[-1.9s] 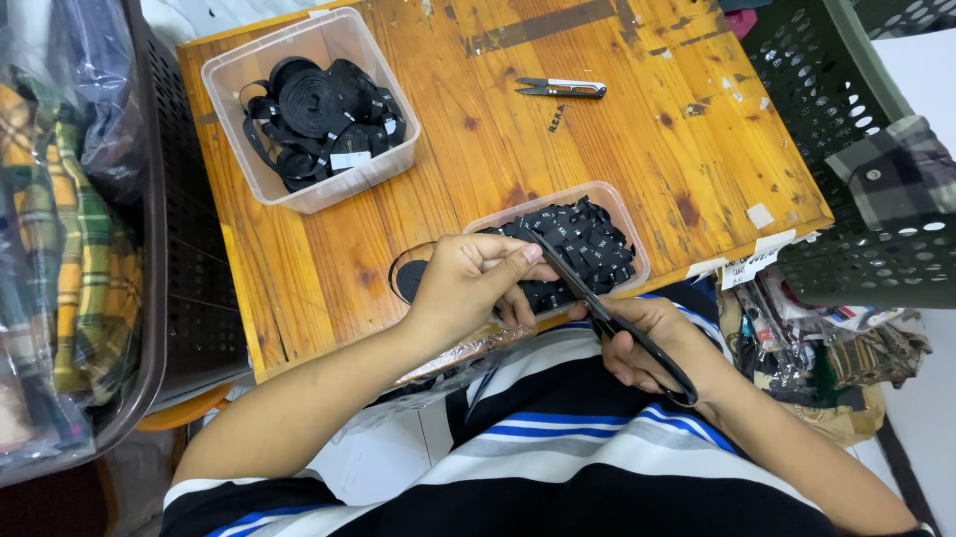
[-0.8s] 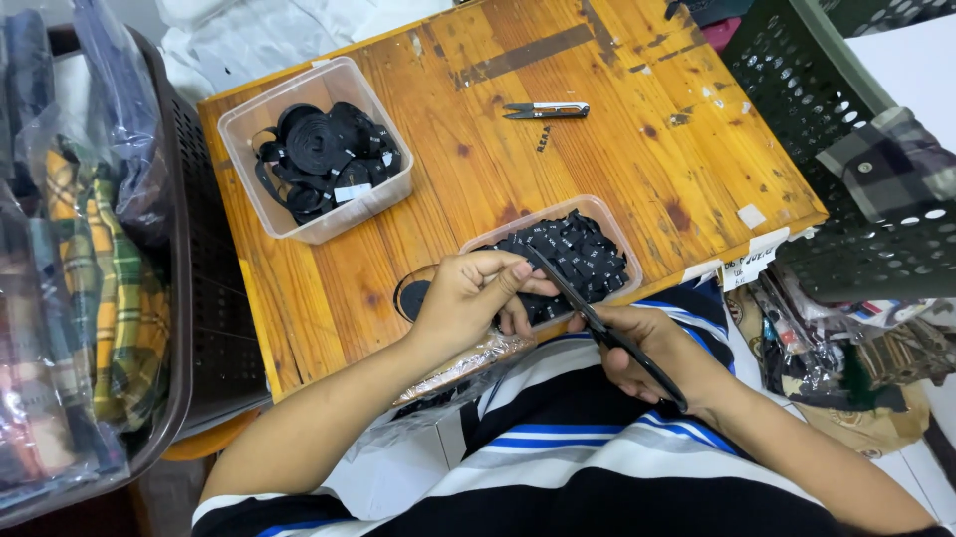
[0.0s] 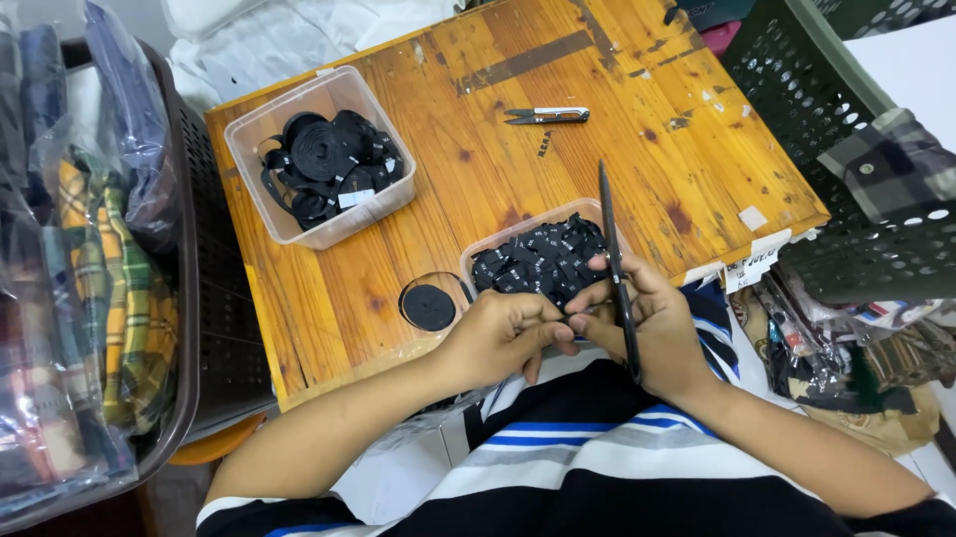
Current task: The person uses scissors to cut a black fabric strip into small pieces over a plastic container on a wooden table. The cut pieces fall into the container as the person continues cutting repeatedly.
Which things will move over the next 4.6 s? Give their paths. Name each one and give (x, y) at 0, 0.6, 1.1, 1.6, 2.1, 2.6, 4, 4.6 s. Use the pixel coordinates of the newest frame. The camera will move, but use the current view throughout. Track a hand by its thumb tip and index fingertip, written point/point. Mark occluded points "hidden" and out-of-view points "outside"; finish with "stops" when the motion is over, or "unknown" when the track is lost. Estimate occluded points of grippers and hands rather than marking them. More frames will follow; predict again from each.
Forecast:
large black scissors: (620, 280) (644, 300) (597, 319) (592, 319) (587, 318) (628, 296) (597, 326) (597, 324)
black fabric label strip: (566, 319) (522, 270) (517, 231) (526, 259) (526, 261) (541, 299) (515, 231) (513, 238)
left hand: (573, 327)/(571, 340) (524, 271)/(533, 267) (510, 245)/(521, 237) (529, 268)/(538, 264) (529, 267)/(538, 269) (551, 295)/(556, 304) (498, 242)/(518, 244) (501, 248)/(521, 250)
right hand: (568, 326)/(585, 264) (633, 342)/(605, 277) (596, 357)/(563, 311) (587, 338)/(557, 306) (584, 336)/(557, 304) (606, 329)/(600, 287) (587, 372)/(563, 321) (588, 364)/(564, 317)

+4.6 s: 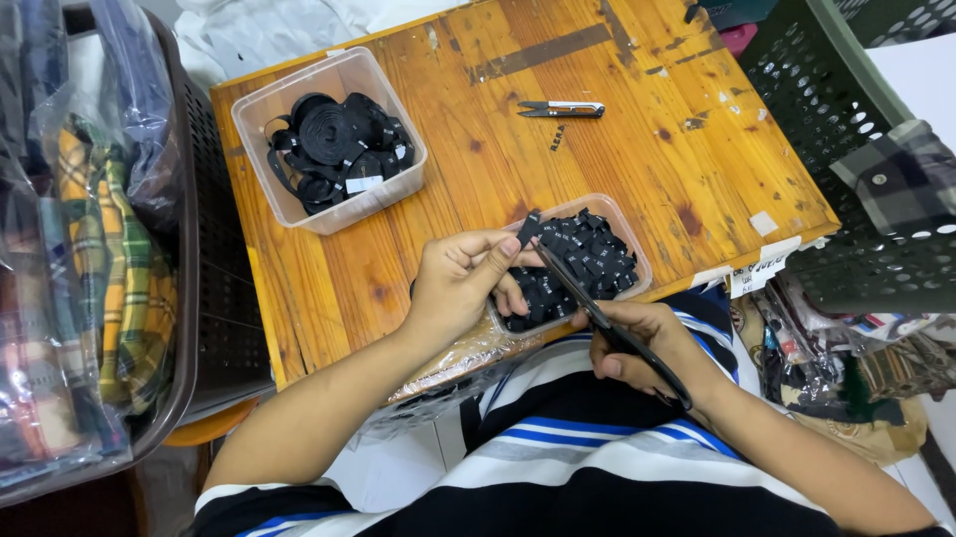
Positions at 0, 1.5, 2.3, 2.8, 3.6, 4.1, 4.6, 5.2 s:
large black scissors: (605, 324) (599, 320) (634, 304) (638, 294) (616, 321) (601, 318) stops
black fabric label strip: (526, 233) (530, 247) (573, 330) (579, 322) (529, 216) (537, 235) stops
left hand: (513, 242)/(533, 245) (527, 254)/(540, 262) (572, 340)/(576, 354) (578, 329)/(584, 343) (511, 232)/(522, 229) (526, 244)/(535, 244) (525, 248)/(534, 244) (523, 252)/(532, 252)
right hand: (595, 363)/(572, 316) (587, 340)/(568, 314) (579, 344)/(601, 294) (584, 331)/(607, 282) (595, 377)/(577, 315) (591, 382)/(566, 311) (596, 375)/(568, 313) (603, 380)/(565, 314)

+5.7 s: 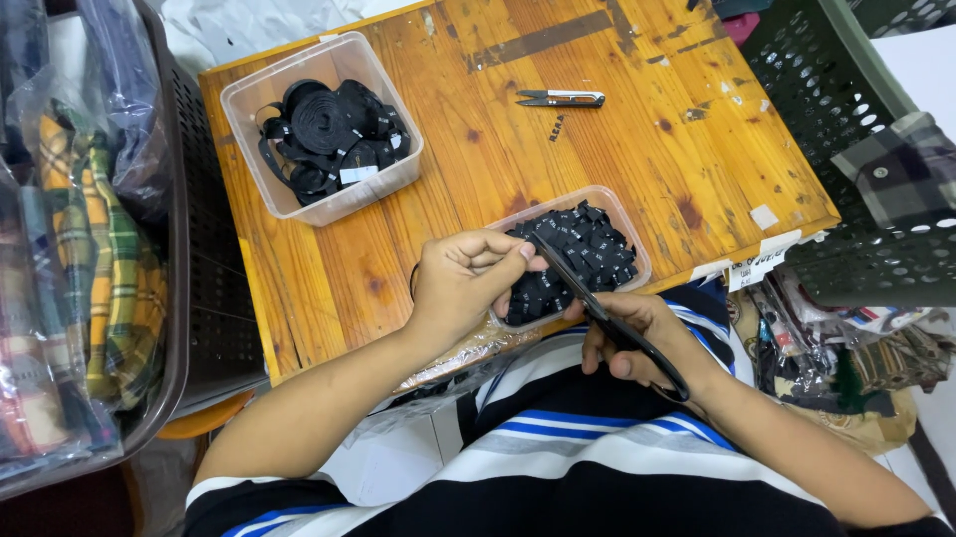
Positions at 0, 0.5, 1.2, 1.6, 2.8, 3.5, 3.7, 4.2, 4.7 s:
large black scissors: (602, 315) (600, 315) (602, 313) (644, 262) (601, 311) (594, 308) (594, 307) (595, 308) (617, 249)
black fabric label strip: (530, 239) (531, 244) (533, 243) (552, 269) (527, 223) (528, 234) (528, 235) (527, 235) (555, 271)
left hand: (528, 249)/(534, 247) (531, 255)/(538, 252) (534, 251)/(541, 249) (551, 266)/(560, 278) (514, 234)/(521, 228) (522, 240)/(530, 241) (524, 240)/(529, 241) (526, 241)/(531, 241) (555, 282)/(557, 248)
right hand: (608, 371)/(563, 311) (593, 354)/(569, 315) (600, 331)/(576, 315) (593, 298)/(611, 251) (588, 354)/(571, 309) (579, 332)/(561, 308) (580, 325)/(560, 308) (579, 330)/(564, 312) (563, 282)/(585, 237)

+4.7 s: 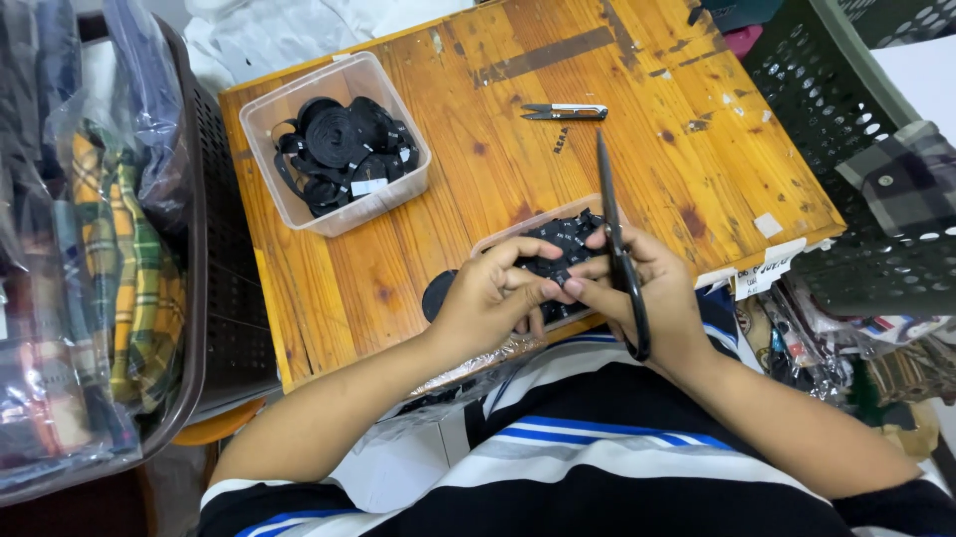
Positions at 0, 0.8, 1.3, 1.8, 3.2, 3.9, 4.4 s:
large black scissors: (620, 257) (640, 308) (606, 315) (603, 315) (625, 249) (637, 300) (605, 310)
black fabric label strip: (559, 277) (536, 226) (540, 232) (540, 238) (559, 269) (534, 223) (538, 229)
left hand: (559, 288)/(561, 256) (527, 237)/(533, 237) (530, 240)/(537, 242) (533, 246)/(539, 248) (557, 268)/(567, 283) (520, 236)/(532, 235) (524, 239)/(536, 239)
right hand: (567, 289)/(588, 245) (644, 350)/(607, 307) (599, 361)/(579, 327) (590, 349)/(574, 327) (566, 278)/(592, 238) (619, 338)/(597, 297) (588, 344)/(575, 321)

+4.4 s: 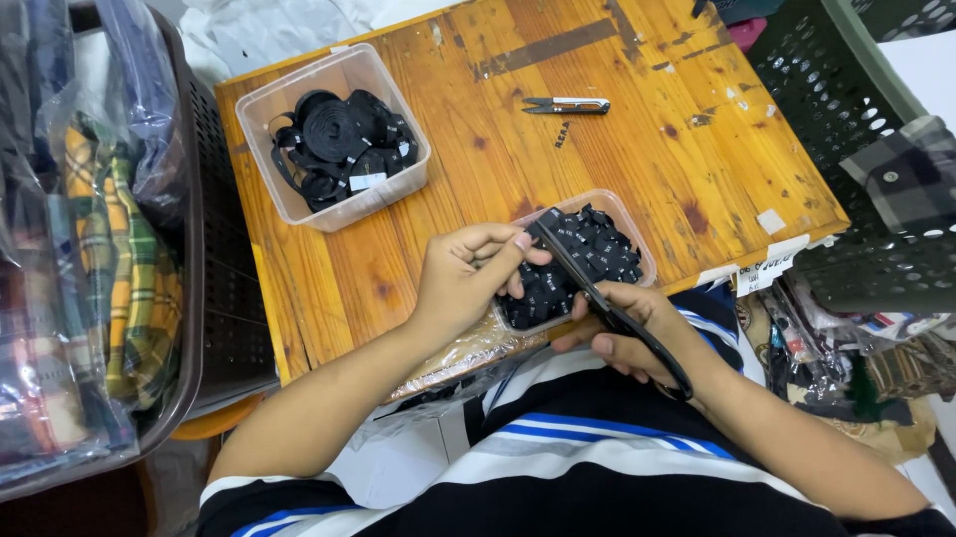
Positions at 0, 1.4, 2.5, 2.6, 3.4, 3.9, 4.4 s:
large black scissors: (605, 309) (607, 306) (648, 300) (625, 312) (602, 310) (600, 309) (606, 305)
left hand: (524, 237)/(536, 237) (532, 247)/(542, 248) (534, 248)/(543, 250) (521, 233)/(531, 233) (536, 250)/(546, 252) stops
right hand: (588, 343)/(574, 320) (581, 323)/(572, 319) (662, 338)/(612, 295) (631, 351)/(591, 313) (588, 340)/(574, 326) (581, 317)/(574, 329) (582, 326)/(576, 318)

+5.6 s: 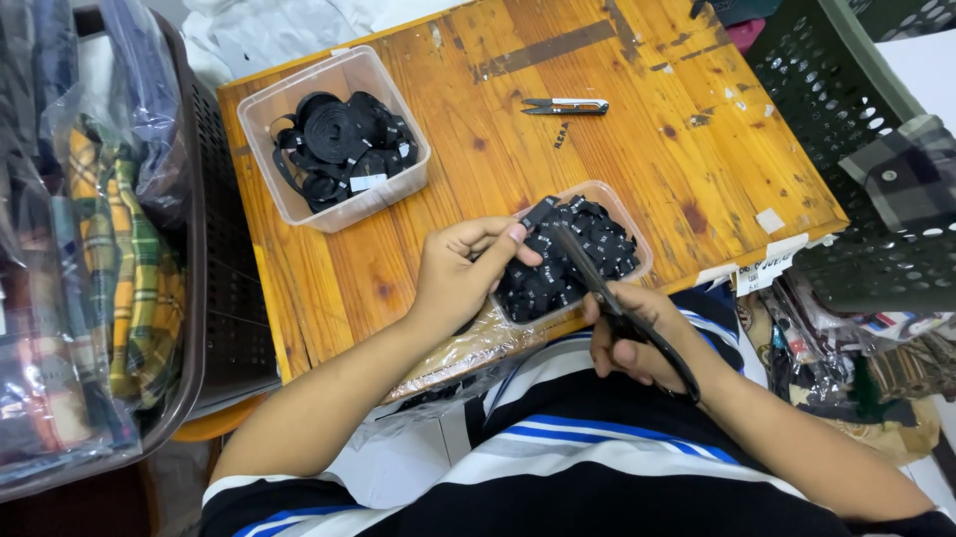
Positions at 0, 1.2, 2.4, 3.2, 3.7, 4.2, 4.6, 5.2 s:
large black scissors: (615, 310) (601, 301) (649, 239) (617, 308) (602, 304) stops
black fabric label strip: (533, 216) (536, 239) (567, 268) (529, 217) (531, 232) stops
left hand: (519, 231)/(531, 231) (535, 249)/(546, 239) (559, 280)/(571, 280) (523, 231)/(526, 216) (536, 241)/(544, 232) (537, 247)/(544, 240) stops
right hand: (614, 352)/(583, 317) (587, 304)/(575, 323) (585, 262)/(612, 220) (602, 347)/(583, 316) (590, 340)/(575, 316) (586, 318)/(569, 318) stops

